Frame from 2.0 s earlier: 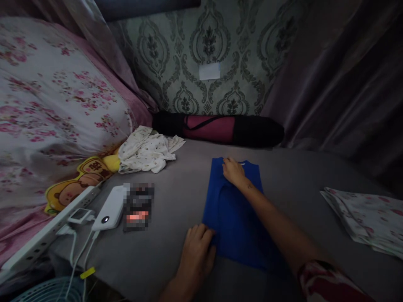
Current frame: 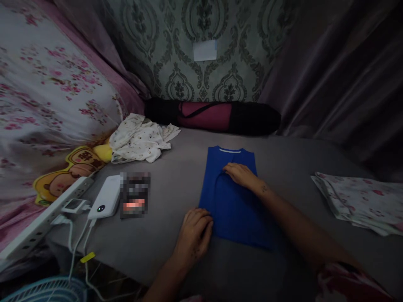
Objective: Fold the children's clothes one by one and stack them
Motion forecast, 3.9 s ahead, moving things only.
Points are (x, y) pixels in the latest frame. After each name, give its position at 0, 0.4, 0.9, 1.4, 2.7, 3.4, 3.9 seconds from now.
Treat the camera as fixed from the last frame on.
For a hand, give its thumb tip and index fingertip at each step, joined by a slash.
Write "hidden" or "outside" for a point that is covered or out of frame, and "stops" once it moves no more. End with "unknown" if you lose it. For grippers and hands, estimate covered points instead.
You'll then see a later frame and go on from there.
left hand: (210, 223)/(215, 221) (210, 222)/(215, 220) (201, 215)/(206, 212) (198, 214)/(202, 210) (211, 212)/(212, 194) (221, 237)/(218, 208) (209, 234)/(215, 228)
right hand: (228, 172)/(223, 173) (219, 160)/(217, 155) (212, 157)/(217, 152) (200, 176)/(204, 165) (228, 228)/(227, 204) (242, 243)/(243, 215) (262, 248)/(249, 235)

